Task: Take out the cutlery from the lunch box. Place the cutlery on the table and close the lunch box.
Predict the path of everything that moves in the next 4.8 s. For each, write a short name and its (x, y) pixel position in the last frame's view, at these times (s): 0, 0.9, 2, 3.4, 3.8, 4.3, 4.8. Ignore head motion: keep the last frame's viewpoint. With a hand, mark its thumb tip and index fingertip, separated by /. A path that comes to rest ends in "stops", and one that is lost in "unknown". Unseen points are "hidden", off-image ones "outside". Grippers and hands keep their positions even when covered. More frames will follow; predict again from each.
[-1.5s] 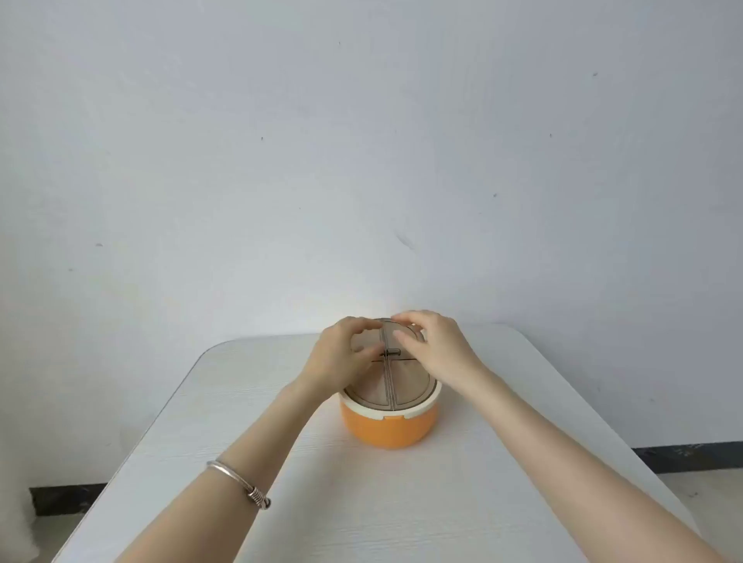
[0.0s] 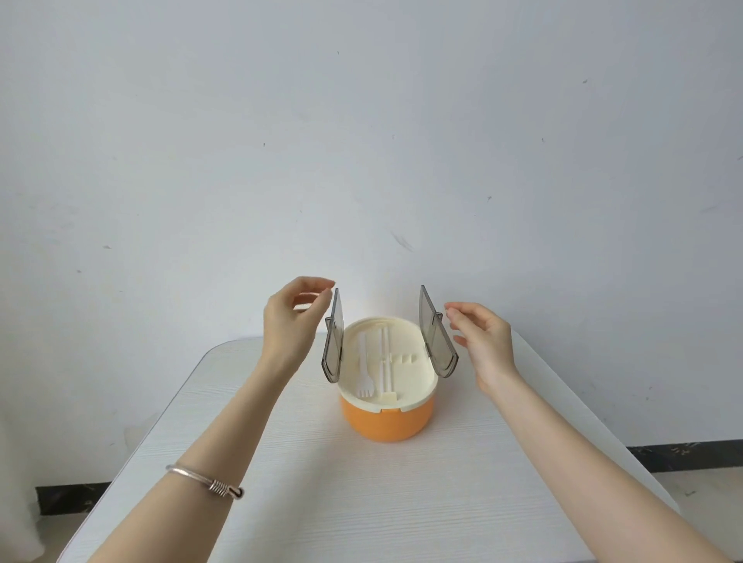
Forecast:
smoky transparent lid flap: (333, 339) (334, 318) (334, 318) (362, 350) (364, 362) stops
smoky transparent lid flap: (437, 337) (437, 335) (427, 334) (405, 365) stops
pair of white plastic chopsticks: (387, 361) (385, 362) (385, 323) (322, 339) (323, 362) (332, 400) (331, 400)
left hand: (326, 291)/(336, 286) (373, 342)/(377, 338) (384, 301)/(382, 300) (321, 318)/(323, 317) (324, 344)/(324, 344) (332, 373)/(330, 376) (330, 373)/(328, 375)
right hand: (450, 310)/(445, 306) (442, 314)/(435, 317) (427, 315)/(422, 316) (370, 333)/(364, 338) (377, 346)/(371, 347) stops

